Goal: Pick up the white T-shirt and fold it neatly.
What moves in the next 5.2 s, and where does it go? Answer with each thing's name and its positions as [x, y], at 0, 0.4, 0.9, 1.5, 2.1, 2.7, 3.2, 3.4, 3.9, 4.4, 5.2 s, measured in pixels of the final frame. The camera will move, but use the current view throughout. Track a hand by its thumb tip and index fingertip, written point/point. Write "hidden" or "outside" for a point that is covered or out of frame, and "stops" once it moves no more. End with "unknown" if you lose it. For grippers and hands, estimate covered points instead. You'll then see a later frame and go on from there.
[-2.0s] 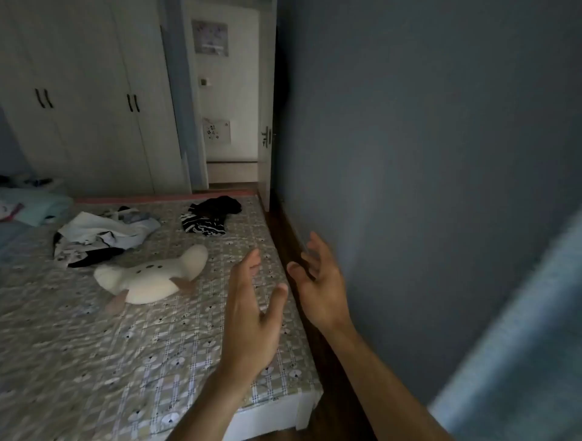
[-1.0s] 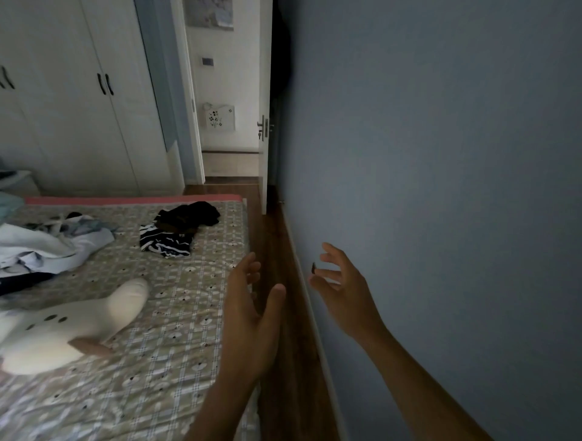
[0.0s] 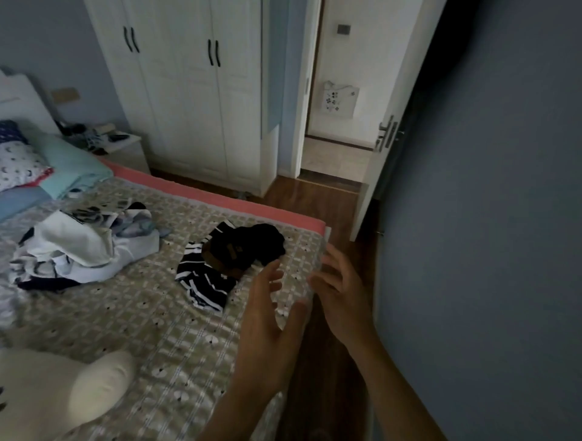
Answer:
left hand: [303, 296]/[282, 259] [339, 166]/[320, 151] [337, 121]/[327, 118] [343, 102]/[335, 105] [300, 83]/[290, 87] [235, 87]/[227, 87] [191, 88]/[185, 89] [173, 94]/[167, 94] [146, 109]/[141, 112] [118, 144]/[116, 143] [106, 228]/[116, 235]
right hand: [309, 272]/[326, 242] [343, 172]/[351, 158] [349, 130]/[352, 121] [345, 104]/[344, 101] [296, 90]/[292, 86] [228, 89]/[222, 84] [182, 89]/[174, 89] [168, 96]/[159, 96] [142, 120]/[132, 123] [110, 159]/[96, 165] [86, 226]/[74, 233]

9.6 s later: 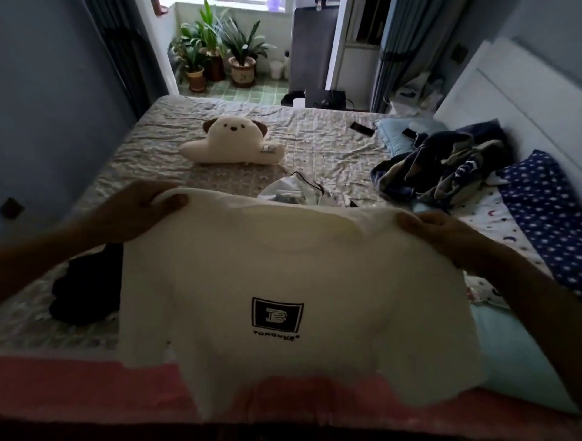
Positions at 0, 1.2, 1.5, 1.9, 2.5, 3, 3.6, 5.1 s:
white T-shirt with black square logo: [280, 309] [284, 320] [287, 324] [290, 325] [288, 325] [282, 329] [275, 328] [271, 328]
left hand: [192, 194]/[192, 208] [321, 296]/[326, 284] [325, 299]/[326, 282] [330, 299]/[327, 282] [339, 315]/[335, 296] [325, 347]/[321, 327] [237, 292]/[231, 286] [261, 309]/[258, 290]
right hand: [395, 211]/[389, 236] [348, 299]/[347, 301] [340, 312]/[339, 297] [375, 309]/[381, 311] [362, 317]/[365, 309] [311, 299]/[313, 283] [296, 303]/[303, 286] [272, 299]/[278, 284]

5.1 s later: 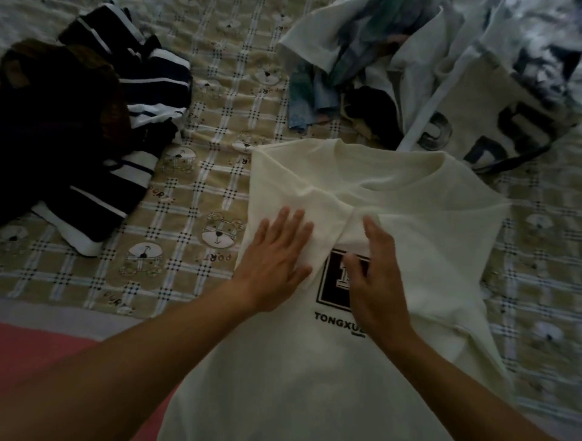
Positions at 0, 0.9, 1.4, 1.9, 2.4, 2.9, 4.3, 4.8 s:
white T-shirt with black square logo: [336, 314] [361, 311] [378, 246] [376, 343] [360, 350] [355, 343] [360, 337] [379, 359]
left hand: [313, 262]/[309, 218] [311, 210]/[312, 177] unknown
right hand: [348, 248]/[364, 213] [440, 241]/[448, 215] [532, 83]/[546, 79] [480, 373]/[474, 355] [488, 434]/[495, 427] [471, 256]/[475, 245] [494, 284]/[489, 274] [471, 258]/[478, 232]

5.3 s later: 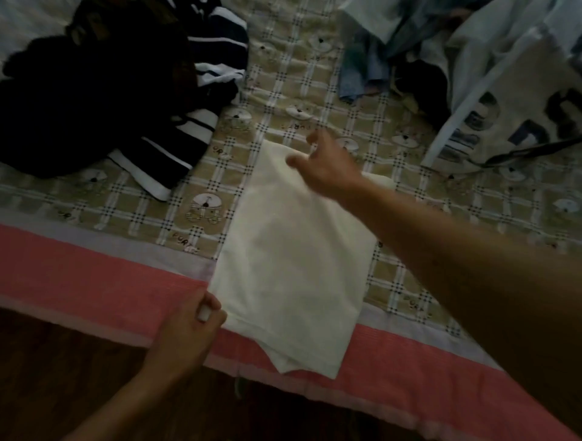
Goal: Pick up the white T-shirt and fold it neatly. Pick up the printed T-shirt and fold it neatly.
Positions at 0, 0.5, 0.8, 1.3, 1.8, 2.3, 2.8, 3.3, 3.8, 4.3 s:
white T-shirt with black square logo: [296, 259] [287, 251] [309, 249] [573, 303] outside outside outside stops
white T-shirt printed with large dark letters: [509, 109] [509, 109] [509, 109] [509, 109] [509, 109] [509, 109] [509, 109] [554, 94] outside outside
left hand: [228, 310]/[223, 312] [283, 293]/[274, 248] [265, 266]/[240, 241] [412, 288]/[407, 241] outside/[576, 323] [545, 391]/[570, 335] [541, 260]/[529, 231] [484, 156]/[467, 179] unknown
right hand: [286, 155]/[306, 139] [352, 230]/[380, 201] [335, 279]/[373, 241] [497, 293]/[507, 226] outside outside [576, 168]/outside [560, 139]/[567, 132] outside/[562, 182] unknown

